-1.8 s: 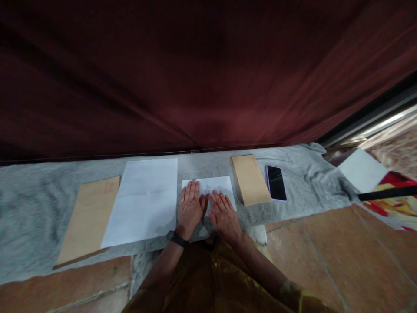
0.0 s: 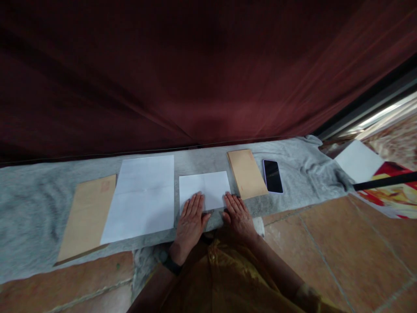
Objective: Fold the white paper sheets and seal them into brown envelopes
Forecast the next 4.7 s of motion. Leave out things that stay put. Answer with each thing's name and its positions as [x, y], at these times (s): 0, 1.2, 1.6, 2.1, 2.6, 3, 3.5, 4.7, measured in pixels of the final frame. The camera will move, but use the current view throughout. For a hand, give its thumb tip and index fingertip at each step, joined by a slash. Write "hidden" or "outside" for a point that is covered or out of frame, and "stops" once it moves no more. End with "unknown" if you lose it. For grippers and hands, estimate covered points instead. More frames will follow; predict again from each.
folded white paper sheet: [205, 191] [205, 191] [205, 191] [205, 191] [205, 191] [205, 191] [205, 192] [204, 176]
left hand: [208, 214]/[204, 197] [201, 212]/[202, 198] [206, 185]/[206, 172] [209, 196]/[207, 173] [207, 184]/[205, 167] [204, 177]/[203, 167] [205, 179]/[203, 176] [195, 173]/[190, 175]
right hand: [224, 214]/[224, 197] [218, 220]/[214, 206] [219, 221]/[215, 206] [213, 224]/[208, 209] [213, 225]/[207, 210] [212, 225]/[207, 210] [212, 225]/[207, 210] [224, 199]/[222, 191]

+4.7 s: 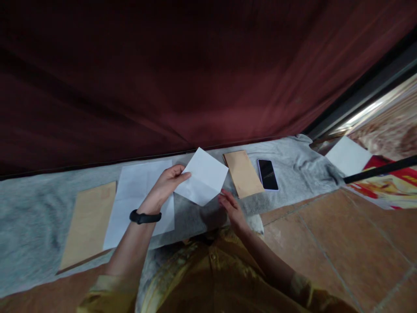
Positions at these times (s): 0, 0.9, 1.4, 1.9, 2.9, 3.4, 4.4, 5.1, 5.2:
folded white paper sheet: [201, 177] [206, 206] [207, 211] [207, 202] [206, 196] stops
left hand: [193, 174]/[188, 176] [186, 205]/[192, 204] [185, 220]/[194, 215] [194, 214]/[194, 212] [194, 205]/[192, 209] [194, 205]/[193, 209] [195, 206]/[194, 197] [211, 225]/[208, 208] [210, 226]/[206, 209]
right hand: [222, 198]/[220, 191] [226, 209]/[220, 205] [228, 216]/[221, 211] [225, 207]/[221, 204] [221, 211]/[219, 196] [212, 217]/[208, 204] [212, 218]/[208, 205] [216, 220]/[212, 206] [217, 220]/[213, 206]

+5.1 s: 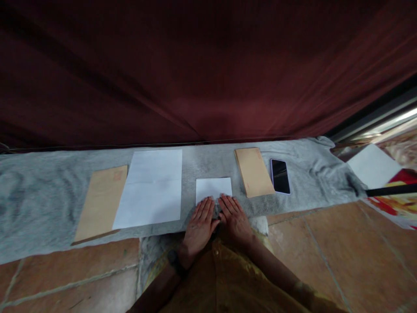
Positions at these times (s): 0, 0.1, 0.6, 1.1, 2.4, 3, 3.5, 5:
left hand: [216, 220]/[215, 203] [215, 220]/[212, 203] [209, 221]/[205, 203] [220, 220]/[220, 204] [221, 218]/[222, 204] [213, 223]/[207, 203] [224, 203]/[225, 189] [214, 200]/[206, 184]
right hand: [221, 215]/[218, 201] [223, 216]/[220, 202] [228, 218]/[227, 202] [225, 215]/[223, 200] [226, 208]/[223, 195] [225, 214]/[220, 203] [225, 214]/[220, 206] [225, 199]/[223, 188]

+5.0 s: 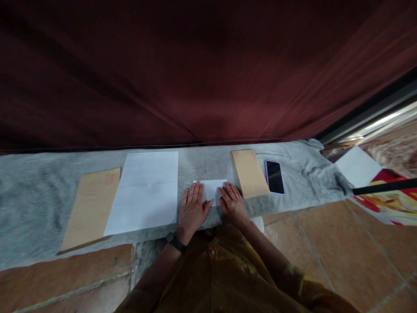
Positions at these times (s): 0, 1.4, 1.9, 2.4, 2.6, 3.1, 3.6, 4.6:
folded white paper sheet: [210, 192] [210, 192] [217, 189] [216, 188] [211, 183] [211, 191] stops
left hand: [211, 202]/[203, 186] [211, 203]/[202, 185] [220, 207]/[212, 187] unknown
right hand: [222, 201]/[219, 189] [219, 186]/[218, 178] [227, 176]/[226, 181] [220, 187]/[219, 179] [227, 184]/[228, 173] [228, 194]/[227, 186] [229, 195]/[228, 183] [212, 217]/[206, 204]

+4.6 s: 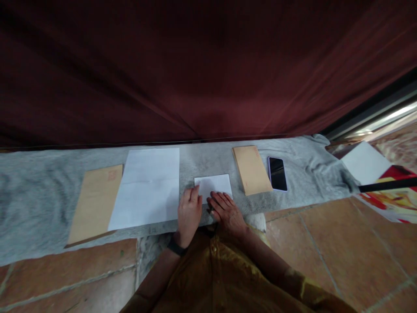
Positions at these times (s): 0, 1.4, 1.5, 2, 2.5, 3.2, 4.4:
left hand: [201, 198]/[200, 187] [213, 196]/[210, 182] [212, 197]/[209, 182] [209, 197]/[206, 182] [209, 196]/[201, 181] [208, 201]/[203, 185] [205, 202]/[201, 186]
right hand: [213, 213]/[207, 200] [221, 212]/[216, 199] [220, 208]/[216, 195] [213, 193]/[212, 181] [218, 193]/[220, 180] [218, 194]/[220, 180] [219, 199]/[218, 185]

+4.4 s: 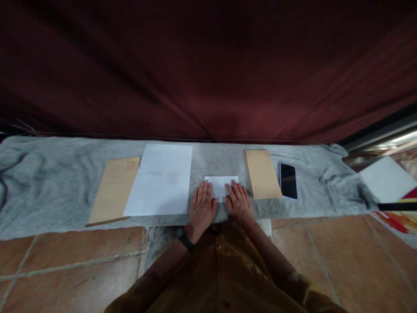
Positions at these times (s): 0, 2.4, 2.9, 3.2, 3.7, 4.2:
brown envelope with red stamp box: [115, 189] hidden hidden hidden [163, 184] [172, 182]

